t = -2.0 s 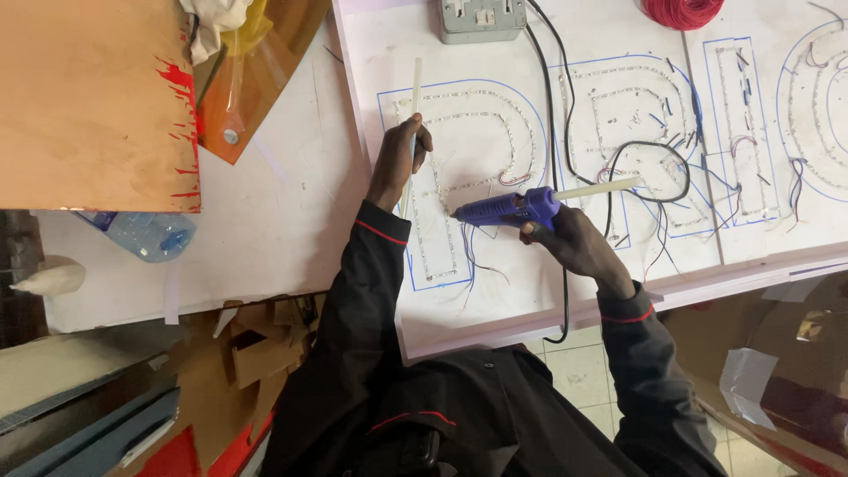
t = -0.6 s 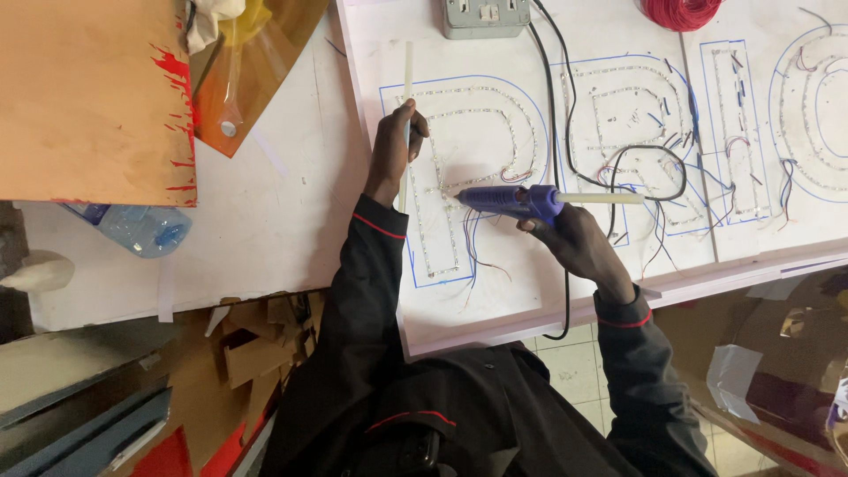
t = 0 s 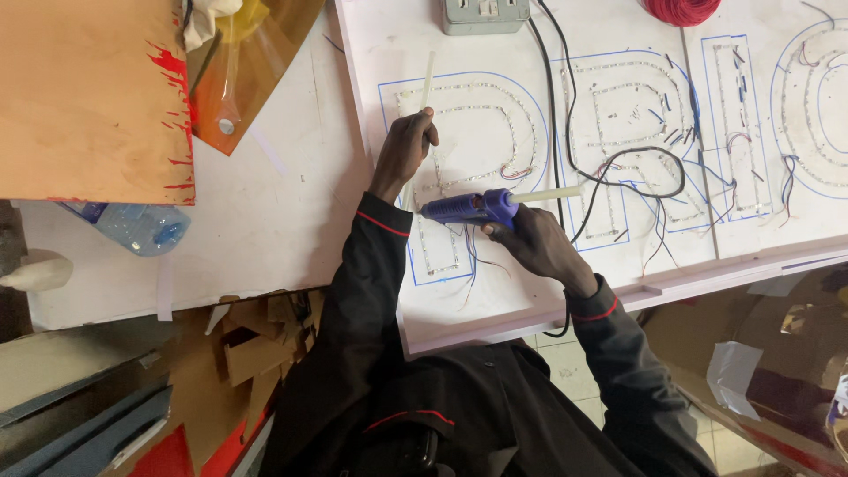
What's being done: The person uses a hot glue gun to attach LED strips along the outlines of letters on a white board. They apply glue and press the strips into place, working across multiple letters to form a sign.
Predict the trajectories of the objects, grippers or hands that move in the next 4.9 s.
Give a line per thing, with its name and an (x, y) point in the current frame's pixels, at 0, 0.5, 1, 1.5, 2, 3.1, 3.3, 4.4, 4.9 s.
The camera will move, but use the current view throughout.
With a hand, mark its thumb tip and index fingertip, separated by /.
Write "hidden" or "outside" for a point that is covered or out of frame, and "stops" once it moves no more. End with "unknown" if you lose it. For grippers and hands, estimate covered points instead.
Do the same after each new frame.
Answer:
blue hot glue gun: (477, 209) (484, 209) (508, 217) (510, 248) (512, 249) (494, 245) (485, 243) (515, 224) (568, 186)
left hand: (430, 108)/(438, 141) (433, 110)/(439, 143) (440, 117)/(444, 148) stops
right hand: (489, 229)/(506, 232) (492, 228)/(509, 233) (512, 236)/(536, 243) (525, 263)/(554, 264) (525, 265)/(554, 266) (503, 260)/(526, 261) (497, 260)/(524, 261) (528, 244)/(548, 246) (571, 200)/(568, 209)

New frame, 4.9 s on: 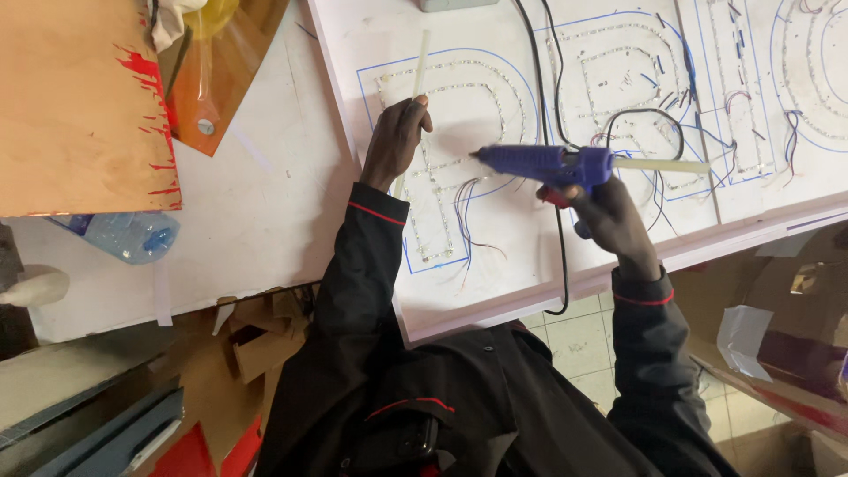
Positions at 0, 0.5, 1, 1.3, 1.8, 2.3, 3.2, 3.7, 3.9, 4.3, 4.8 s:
blue hot glue gun: (556, 166) (587, 139) (580, 137) (561, 119) (527, 94) (510, 114) (485, 109) (549, 110) (502, 103) (488, 97) (488, 102)
long translucent glue stick: (415, 111) (409, 110) (408, 109) (410, 109) (397, 105) (382, 104) (405, 111) (432, 127) (515, 161) (504, 160) (526, 205)
left hand: (423, 98)/(429, 130) (417, 98)/(428, 129) (415, 94)/(427, 127) (412, 91)/(427, 129) (394, 85)/(416, 122) (376, 81)/(405, 116) (404, 92)/(421, 125) (433, 119)/(448, 144) (526, 157)/(523, 176) (514, 156)/(515, 170) (542, 205)/(535, 201)
right hand: (559, 180)/(558, 189) (595, 146)/(575, 153) (587, 140)/(571, 150) (575, 133)/(559, 128) (530, 103)/(525, 109) (510, 124)/(506, 133) (489, 118)/(492, 136) (553, 114)/(541, 123) (504, 123)/(494, 115) (491, 114)/(490, 104) (493, 115)/(493, 122)

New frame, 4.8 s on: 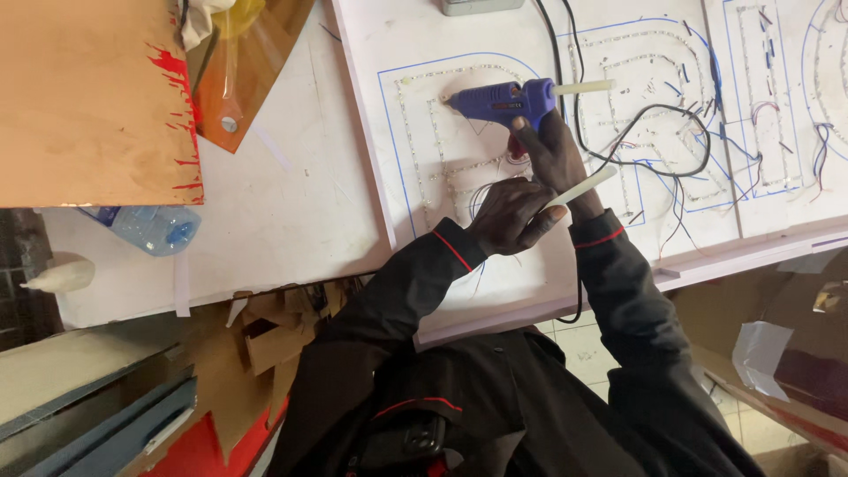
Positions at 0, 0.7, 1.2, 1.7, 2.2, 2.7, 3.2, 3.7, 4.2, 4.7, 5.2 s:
blue hot glue gun: (509, 103) (500, 106) (463, 114) (520, 102) (623, 124) (660, 129) (771, 137) (813, 143) (831, 146) (832, 126) (803, 137)
long translucent glue stick: (543, 209) (543, 212) (531, 224) (536, 209) (489, 142) (491, 125) (546, 119) (624, 157) (584, 115) (544, 71) (550, 150)
black power cord: (641, 113) (641, 113) (641, 113) (641, 113) (641, 113) (641, 113) (641, 113) (811, 108) (779, 77) (711, 92) (622, 131)
left hand: (560, 210)/(553, 205) (561, 210)/(549, 211) (559, 221)/(557, 216) (557, 209)/(551, 207) (495, 116)/(514, 155) (517, 96)/(522, 107) (570, 107)/(567, 119) (643, 154)/(625, 152) (608, 112)/(594, 114) (579, 56)/(566, 53) (561, 148)/(575, 141)
right hand: (514, 117)/(513, 124) (502, 118)/(509, 129) (473, 125)/(478, 131) (523, 114)/(521, 113) (614, 141)/(614, 137) (648, 130)/(645, 142) (764, 144)/(753, 152) (826, 139)/(778, 167) outside/(814, 157) outside/(817, 134) (825, 138)/(778, 153)

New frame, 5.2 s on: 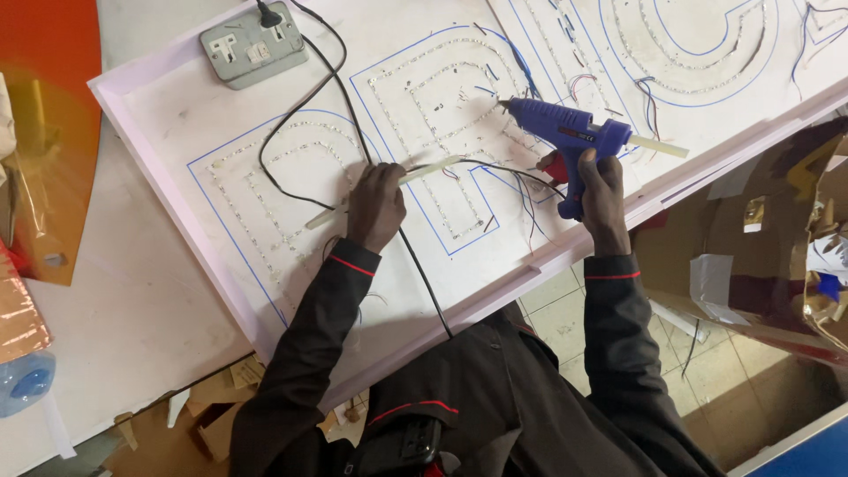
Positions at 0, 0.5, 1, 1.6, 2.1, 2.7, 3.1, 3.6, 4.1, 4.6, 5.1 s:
blue hot glue gun: (572, 133) (536, 156) (533, 156) (535, 155) (539, 154) (523, 169) (522, 169) (517, 171) (528, 158) (504, 152) (500, 152)
long translucent glue stick: (384, 189) (368, 204) (393, 211) (396, 211) (399, 213) (397, 229) stops
black power cord: (334, 209) (311, 224) (332, 230) (344, 227) (351, 225) (350, 229) (352, 230) (351, 233) (350, 232) (346, 234) (341, 236)
left hand: (395, 184)/(404, 175) (396, 202)/(396, 200) (422, 206)/(420, 206) (423, 207)/(422, 206) (426, 209)/(426, 209) (425, 240)/(424, 241) stops
right hand: (583, 132)/(565, 149) (539, 162)/(534, 173) (531, 171)/(536, 175) (535, 173)/(539, 177) (535, 174)/(541, 175) (527, 186)/(528, 181) (530, 191)/(527, 178) (527, 193)/(522, 175) (525, 178)/(525, 167) (502, 171)/(507, 167) (494, 171)/(507, 175)

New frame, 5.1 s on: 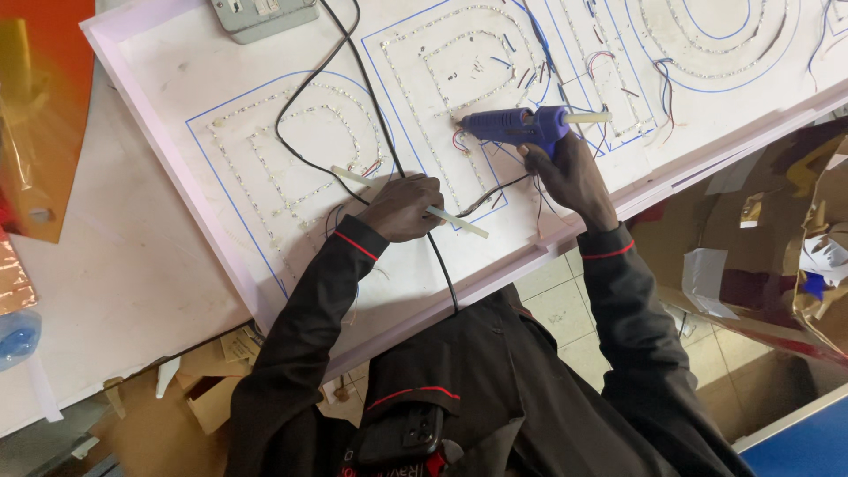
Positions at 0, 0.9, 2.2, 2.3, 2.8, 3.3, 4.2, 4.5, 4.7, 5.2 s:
blue hot glue gun: (522, 127) (495, 127) (439, 52) (439, 52) (440, 57) (460, 34) (547, 24) (549, 27) (554, 24) (578, 40)
left hand: (436, 215)/(436, 217) (437, 217)/(439, 214) (448, 221)/(435, 219) (448, 221)/(435, 219) (447, 220)/(436, 219) (448, 210)/(441, 209) stops
right hand: (515, 146)/(527, 151) (493, 144)/(504, 148) (435, 71)/(447, 50) (435, 72)/(448, 49) (438, 75)/(450, 56) (453, 51)/(464, 37) (541, 35)/(547, 25) (541, 37)/(551, 30) (545, 38)/(554, 30) (576, 53)/(575, 38)

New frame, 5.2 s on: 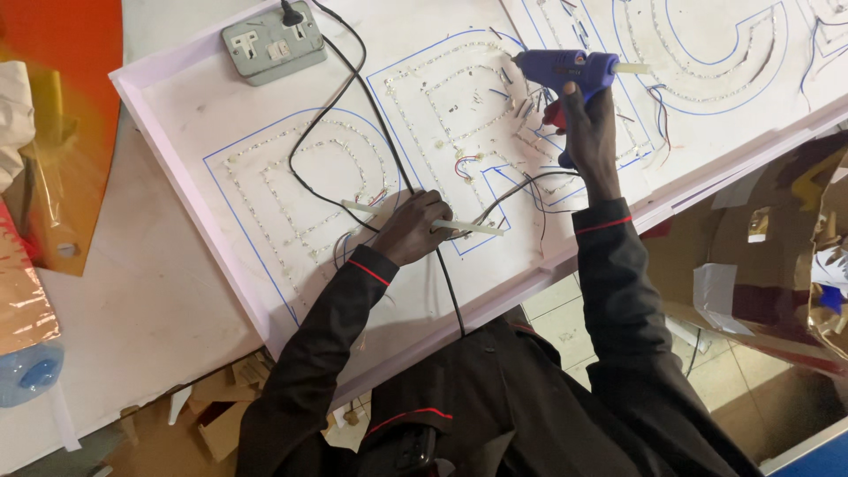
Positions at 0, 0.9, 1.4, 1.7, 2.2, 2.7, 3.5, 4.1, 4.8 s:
blue hot glue gun: (570, 72) (558, 94) (522, 105) (524, 100) (489, 89) (482, 99) (464, 117) (496, 132) (508, 166)
long translucent glue stick: (423, 219) (403, 192) (401, 189) (406, 195) (402, 192) (402, 192) (400, 197) (398, 200) (391, 196)
black power cord: (371, 229) (363, 224) (363, 215) (367, 221) (365, 218) (366, 217) (359, 219) (358, 219) (352, 214)
left hand: (456, 231)/(444, 226) (434, 196)/(434, 190) (435, 199)/(434, 195) (436, 199)/(438, 192) (437, 197)/(437, 193) (435, 196)/(437, 194) (429, 197)/(431, 196) (425, 200)/(428, 200) (418, 204)/(421, 203)
right hand: (568, 84)/(567, 69) (550, 103)/(559, 108) (523, 127)/(532, 133) (516, 110)/(526, 122) (480, 108)/(496, 121) (476, 115)/(494, 123) (458, 134)/(474, 144) (496, 146)/(499, 143) (504, 182)/(510, 184)

